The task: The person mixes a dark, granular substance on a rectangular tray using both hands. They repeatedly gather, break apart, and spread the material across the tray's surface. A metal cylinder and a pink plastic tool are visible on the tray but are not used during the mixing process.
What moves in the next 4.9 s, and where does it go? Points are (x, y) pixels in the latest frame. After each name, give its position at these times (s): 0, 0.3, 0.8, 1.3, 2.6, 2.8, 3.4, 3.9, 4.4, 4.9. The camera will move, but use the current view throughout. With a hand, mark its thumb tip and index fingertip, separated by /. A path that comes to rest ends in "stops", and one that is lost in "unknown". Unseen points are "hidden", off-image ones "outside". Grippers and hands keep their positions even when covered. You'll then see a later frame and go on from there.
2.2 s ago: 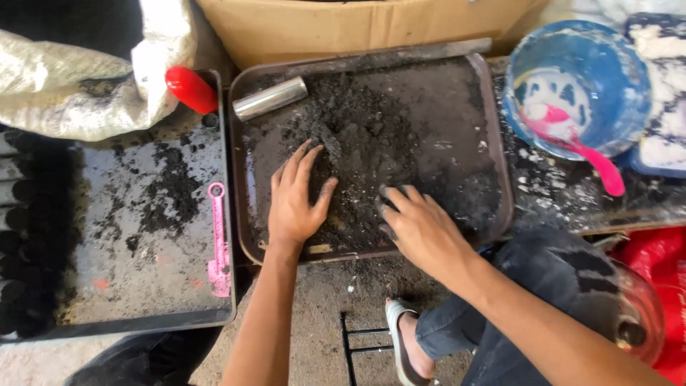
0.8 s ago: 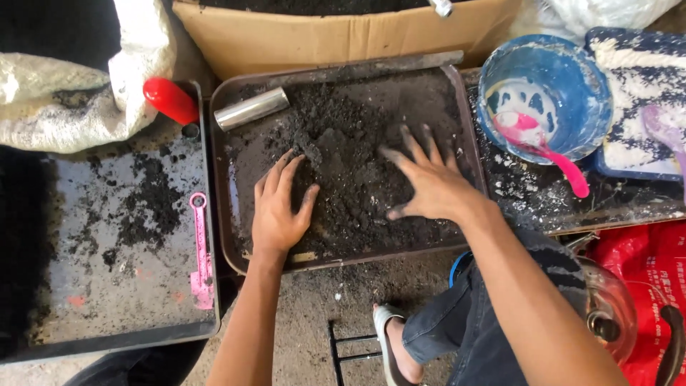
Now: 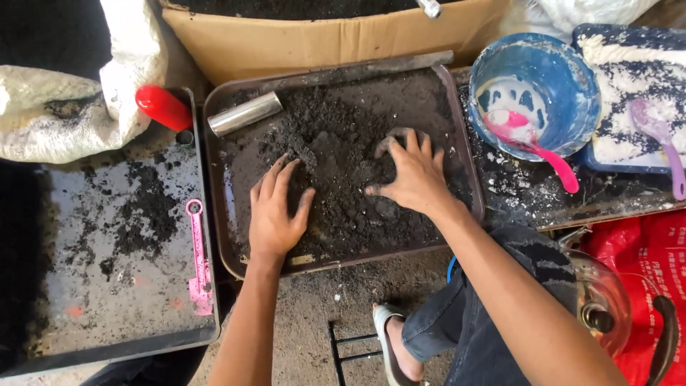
dark granular mixture: (339, 166) (338, 165) (334, 163) (338, 165) (332, 164) (330, 162) (325, 155) (319, 162) (326, 161) (333, 157)
left hand: (314, 189)/(297, 161) (315, 187)/(297, 159) (313, 190)/(296, 162) (312, 190)/(296, 160) (279, 181)/(267, 157) (283, 178)/(274, 156) (277, 177)/(275, 157) (284, 180)/(276, 157) (283, 177)/(275, 158) (285, 177)/(280, 156)
right hand: (368, 192)/(386, 148) (370, 181)/(380, 158) (373, 182)/(383, 157) (394, 179)/(391, 166) (309, 190)/(312, 181) (301, 171)/(304, 161) (276, 113)/(291, 107) (332, 196)/(332, 168) (301, 158)/(307, 130) (288, 154)/(276, 146)

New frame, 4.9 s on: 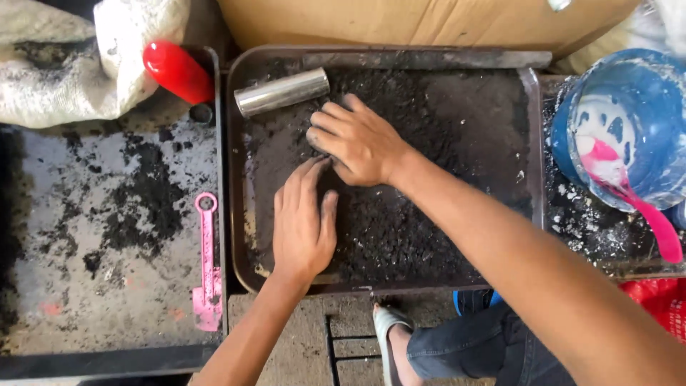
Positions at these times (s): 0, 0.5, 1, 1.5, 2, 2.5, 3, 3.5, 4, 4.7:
left hand: (332, 192)/(327, 162) (336, 197)/(323, 162) (322, 195)/(312, 163) (330, 196)/(320, 165) (335, 195)/(319, 165) (340, 193)/(321, 163) (337, 195)/(321, 165) (338, 194)/(319, 164) (339, 193)/(323, 164) (342, 195)/(326, 165)
right hand: (330, 153)/(316, 141) (350, 146)/(363, 121) (359, 154)/(343, 145) (363, 126)/(346, 112) (385, 236)/(414, 143) (381, 200)/(412, 136) (377, 189)/(410, 130) (374, 204)/(410, 134) (379, 224)/(409, 132) (388, 225)/(406, 131)

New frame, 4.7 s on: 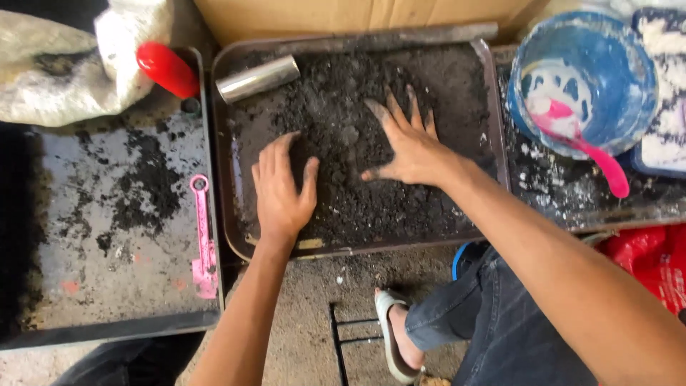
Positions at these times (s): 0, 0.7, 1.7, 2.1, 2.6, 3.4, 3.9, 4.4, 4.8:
dark granular mixture: (347, 143) (350, 145) (350, 143) (353, 145) (363, 132) (366, 131) (368, 129) (365, 130) (376, 135)
left hand: (313, 159)/(297, 135) (321, 164)/(301, 136) (314, 160)/(302, 136) (308, 172)/(296, 143) (391, 172)/(326, 109) (368, 138)/(360, 130) (340, 239)/(346, 172) (402, 217)/(374, 131) (374, 190)/(373, 109)
right hand: (358, 186)/(368, 103) (363, 189)/(368, 102) (361, 181)/(373, 110) (357, 158)/(371, 107) (382, 139)/(379, 112) (392, 141)/(385, 108) (397, 132)/(390, 107) (391, 129)/(388, 117) (392, 173)/(387, 124)

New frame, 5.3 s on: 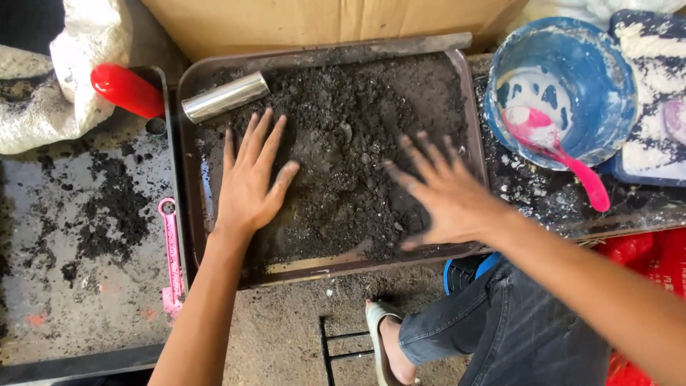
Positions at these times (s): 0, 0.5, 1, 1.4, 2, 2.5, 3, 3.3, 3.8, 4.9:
dark granular mixture: (338, 150) (329, 157) (319, 148) (319, 141) (321, 139) (321, 143) (326, 148) (332, 152) stops
left hand: (294, 164)/(283, 118) (287, 155)/(279, 125) (283, 154)/(273, 126) (276, 148)/(253, 117) (276, 153)/(267, 128) (272, 150)/(267, 127) (275, 153)/(275, 129) (280, 156)/(282, 133) (277, 155)/(283, 138) (284, 158)/(280, 142)
right hand: (405, 258)/(385, 158) (366, 237)/(361, 155) (320, 228)/(342, 143) (311, 186)/(313, 83) (293, 159)/(287, 119) (293, 154)/(295, 128) (330, 187)/(330, 164) (323, 150)/(327, 135) (314, 131)/(312, 103) (320, 174)/(330, 176)

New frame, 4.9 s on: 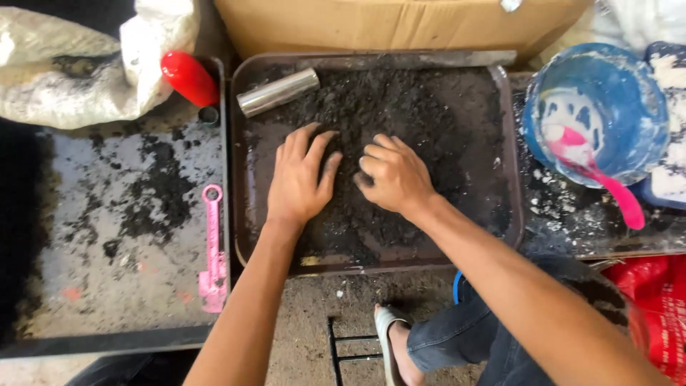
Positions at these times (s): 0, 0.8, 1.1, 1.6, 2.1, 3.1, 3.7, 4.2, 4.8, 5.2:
dark granular mixture: (372, 155) (365, 154) (370, 155) (368, 153) (369, 153) (367, 166) (374, 172) (360, 175) (365, 183) (367, 180)
shiny metal cylinder: (278, 92) (278, 92) (278, 92) (278, 92) (278, 92) (276, 72) (276, 87) stops
left hand: (338, 155)/(333, 139) (329, 152)/(327, 133) (328, 149)/(329, 136) (324, 147)/(327, 130) (320, 152)/(324, 135) (331, 113)/(319, 85) (315, 129)/(315, 110) (311, 130)/(311, 115) (310, 128)/(313, 118) (334, 138)/(338, 122)
right hand: (361, 173)/(372, 176) (344, 97)/(367, 121) (365, 149)/(368, 147) (338, 139)/(335, 117) (337, 108)/(335, 87) (372, 106)/(373, 89) (391, 115)/(392, 93) (329, 111)/(323, 72) (342, 222)/(345, 155) (341, 180)/(354, 174)

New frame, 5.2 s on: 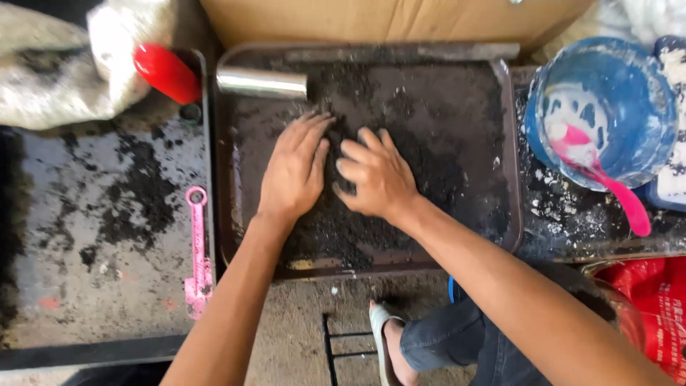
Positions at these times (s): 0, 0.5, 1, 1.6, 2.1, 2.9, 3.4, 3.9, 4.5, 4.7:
dark granular mixture: (362, 182) (367, 167) (358, 157) (377, 164) (371, 175) (376, 166) (405, 184) (374, 188) (354, 172) (353, 163)
left hand: (326, 138)/(331, 120) (327, 143)/(327, 118) (371, 189)/(339, 154) (363, 177)/(349, 178) (346, 199)/(326, 148) (346, 192)/(336, 155) (350, 193)/(335, 158) (342, 190)/(328, 148) (360, 152)/(351, 160) (354, 152)/(345, 161)
right hand: (335, 181)/(349, 174) (344, 139)/(350, 126) (341, 135)/(346, 108) (393, 178)/(390, 137) (401, 182)/(427, 125) (340, 165)/(347, 147) (455, 217)/(475, 159) (371, 172)/(376, 119) (355, 198)/(361, 149) (349, 186)/(355, 153)

